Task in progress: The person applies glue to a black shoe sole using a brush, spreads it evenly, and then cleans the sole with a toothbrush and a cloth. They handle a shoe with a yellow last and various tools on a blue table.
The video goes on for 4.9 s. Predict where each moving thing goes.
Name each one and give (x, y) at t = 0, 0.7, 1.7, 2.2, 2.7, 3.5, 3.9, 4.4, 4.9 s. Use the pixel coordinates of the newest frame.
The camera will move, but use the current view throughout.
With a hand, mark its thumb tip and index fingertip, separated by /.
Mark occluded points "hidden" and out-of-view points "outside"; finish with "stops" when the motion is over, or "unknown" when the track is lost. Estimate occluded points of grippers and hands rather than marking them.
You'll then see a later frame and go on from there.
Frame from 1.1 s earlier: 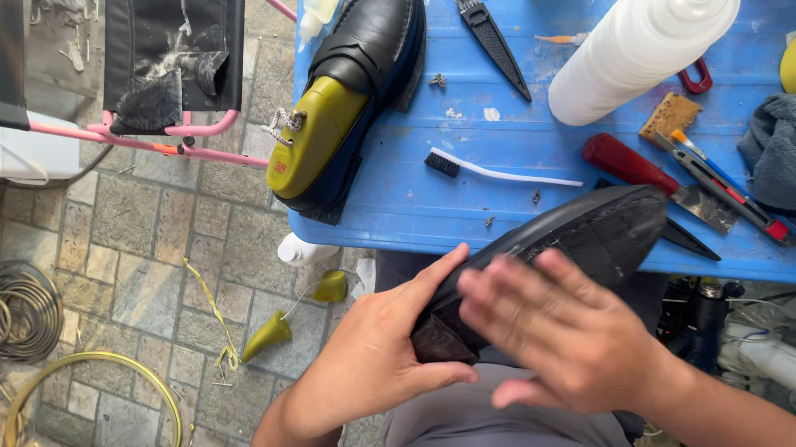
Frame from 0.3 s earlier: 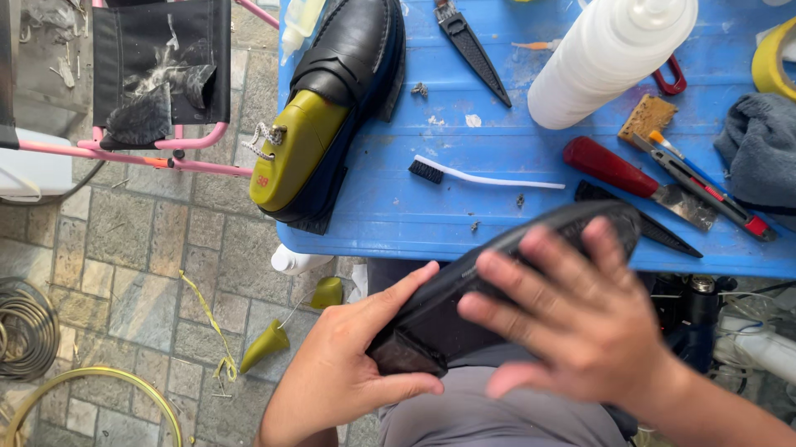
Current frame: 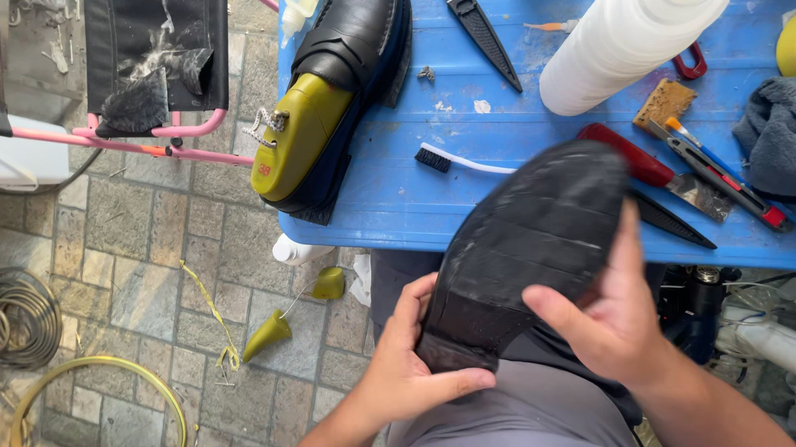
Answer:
black shoe with worn sole: (522, 258) (465, 287) (452, 272) (480, 287) stops
black tapered brush with pale bristles: (485, 40) (485, 40) (485, 40) (528, 103) (571, 166) (571, 202) (488, 131) stops
black tapered brush with dark bristles: (659, 216) (659, 216) (659, 216) (659, 216) (659, 216) (659, 216) (639, 219) (618, 222) (534, 282)
crumpled white cloth: (361, 279) (361, 279) (361, 279) (361, 279) (361, 279) (348, 321) (350, 313) (326, 329) (444, 263)
left hand: (488, 381)/(452, 275) (441, 219)/(448, 184) (464, 227)/(424, 164) (437, 266)/(417, 247) (327, 284)/(338, 287) (311, 300)/(309, 301) (329, 292)/(337, 273) (324, 336)/(313, 275) (439, 310)/(406, 238)
right hand: (544, 293)/(594, 178) (555, 223)/(543, 192) (480, 115)/(470, 76) (513, 79)/(515, 65) (579, 220)/(570, 202) (567, 221)/(555, 188) (583, 190)/(579, 159) (615, 241)/(630, 206) (530, 295)/(527, 258)

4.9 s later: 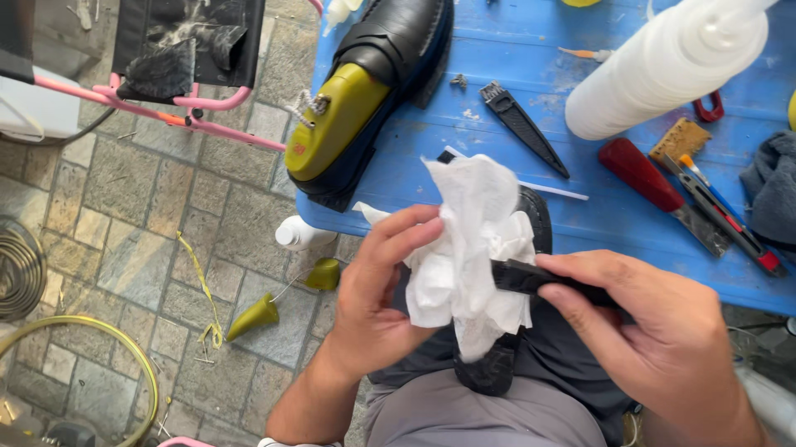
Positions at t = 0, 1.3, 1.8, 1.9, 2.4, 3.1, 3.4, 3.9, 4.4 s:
black tapered brush with dark bristles: (560, 284) (505, 335) (561, 325) (577, 315) (525, 291) (683, 244) (707, 213) (692, 181) (664, 240)
crumpled white cloth: (473, 255) (434, 300) (415, 329) (414, 323) (451, 281) (338, 329) (373, 267) hidden hidden
left hand: (462, 301)/(442, 225) (484, 361)/(443, 352) (413, 348)/(416, 326) (423, 341)/(423, 312) (495, 312)/(464, 312) (356, 277)/(335, 261) (373, 294)/(362, 256) (652, 146)/(633, 58) (656, 254)/(730, 192)
right hand: (554, 297)/(557, 261) (496, 351)/(483, 337) (545, 332)/(526, 324) (560, 323)/(541, 310) (521, 292)/(533, 273) (635, 244)/(646, 248) (714, 172)/(667, 201) (671, 156)/(641, 171) (628, 236)/(615, 247)

